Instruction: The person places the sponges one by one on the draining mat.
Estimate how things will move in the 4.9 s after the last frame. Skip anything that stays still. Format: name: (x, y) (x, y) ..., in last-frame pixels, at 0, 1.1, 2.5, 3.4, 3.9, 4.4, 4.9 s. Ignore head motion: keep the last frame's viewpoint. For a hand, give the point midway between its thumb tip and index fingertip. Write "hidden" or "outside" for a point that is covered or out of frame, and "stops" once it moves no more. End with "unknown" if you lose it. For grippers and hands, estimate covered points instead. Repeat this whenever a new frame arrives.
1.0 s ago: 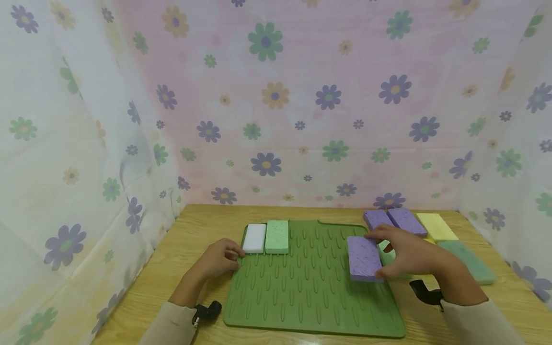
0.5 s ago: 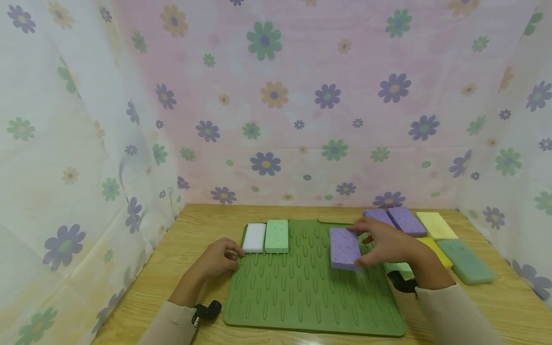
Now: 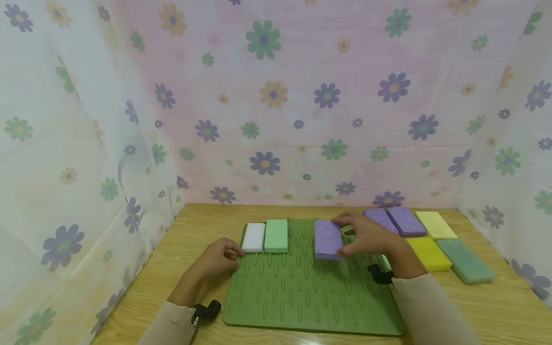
purple sponge: (328, 239) (304, 233) (300, 235) stops
right hand: (339, 237) (316, 232) (312, 234) (311, 235) (312, 234) (323, 230) (345, 233)

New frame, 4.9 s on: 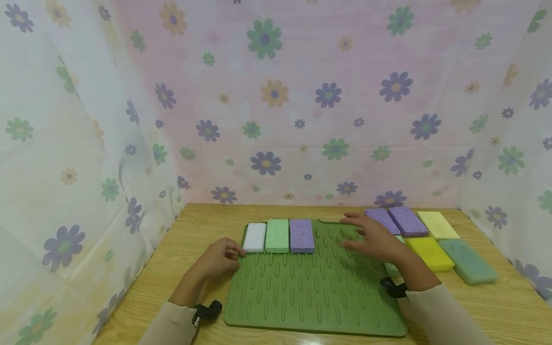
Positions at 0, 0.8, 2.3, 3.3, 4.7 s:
dark green sponge: (467, 261) (467, 261) (467, 261) (465, 259) (448, 239)
right hand: (346, 234) (410, 231) (466, 248) (473, 245) (458, 226)

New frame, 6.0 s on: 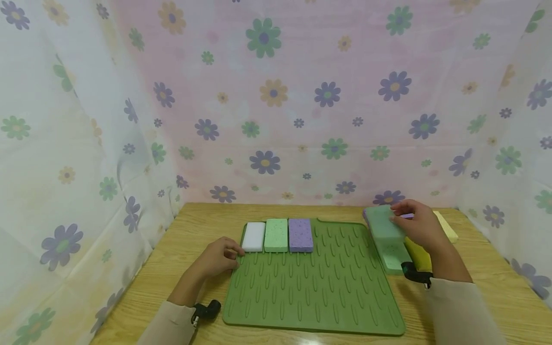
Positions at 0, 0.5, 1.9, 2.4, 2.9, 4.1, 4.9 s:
dark green sponge: (384, 223) (363, 224) (329, 234) stops
right hand: (396, 213) (374, 215) (343, 229) (342, 231) (339, 232) (348, 229) (388, 231)

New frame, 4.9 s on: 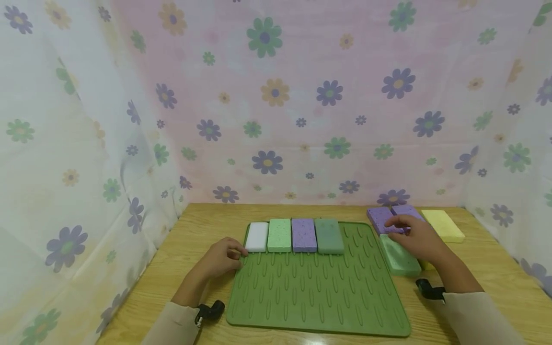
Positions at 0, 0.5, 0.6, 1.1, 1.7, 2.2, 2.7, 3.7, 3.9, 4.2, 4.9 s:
bright yellow sponge: (430, 251) (430, 251) (430, 251) (430, 251) (431, 249) (431, 250) (431, 251) (432, 249) (428, 245) (419, 240) (389, 229)
right hand: (393, 231) (423, 237) (425, 237) (428, 246) (426, 249) (424, 249) (425, 251) (430, 246) (425, 243) (416, 238) (388, 230)

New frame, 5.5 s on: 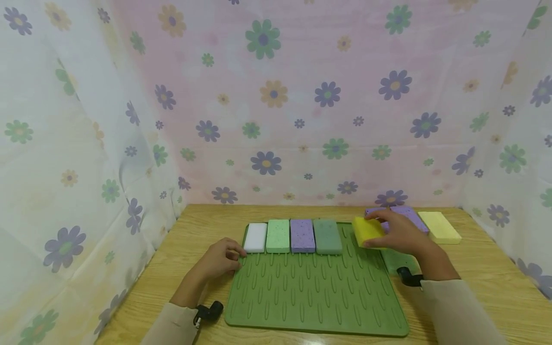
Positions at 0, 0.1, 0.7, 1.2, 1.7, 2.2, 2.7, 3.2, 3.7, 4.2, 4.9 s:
bright yellow sponge: (369, 232) (366, 232) (363, 233) (359, 236) stops
right hand: (370, 231) (369, 232) (363, 234) (360, 237) (359, 237) (358, 238) (358, 240) (373, 241) (390, 248) (398, 255) (400, 259)

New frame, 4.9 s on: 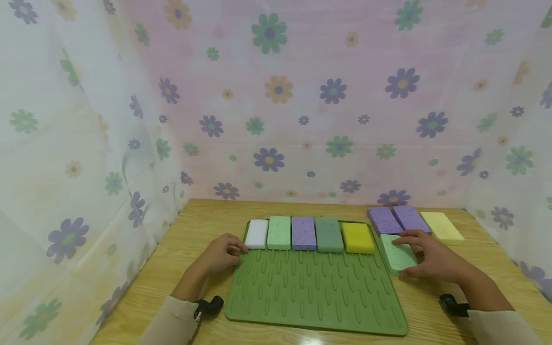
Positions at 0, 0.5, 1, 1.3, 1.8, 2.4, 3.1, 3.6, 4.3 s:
light green sponge: (400, 254) (403, 254) (404, 254) (405, 253) (405, 250) (392, 248) (352, 256) (326, 261) (298, 267)
right hand: (402, 259) (404, 259) (406, 257) (407, 256) (406, 255) (393, 254) (352, 260) (326, 265) (298, 272)

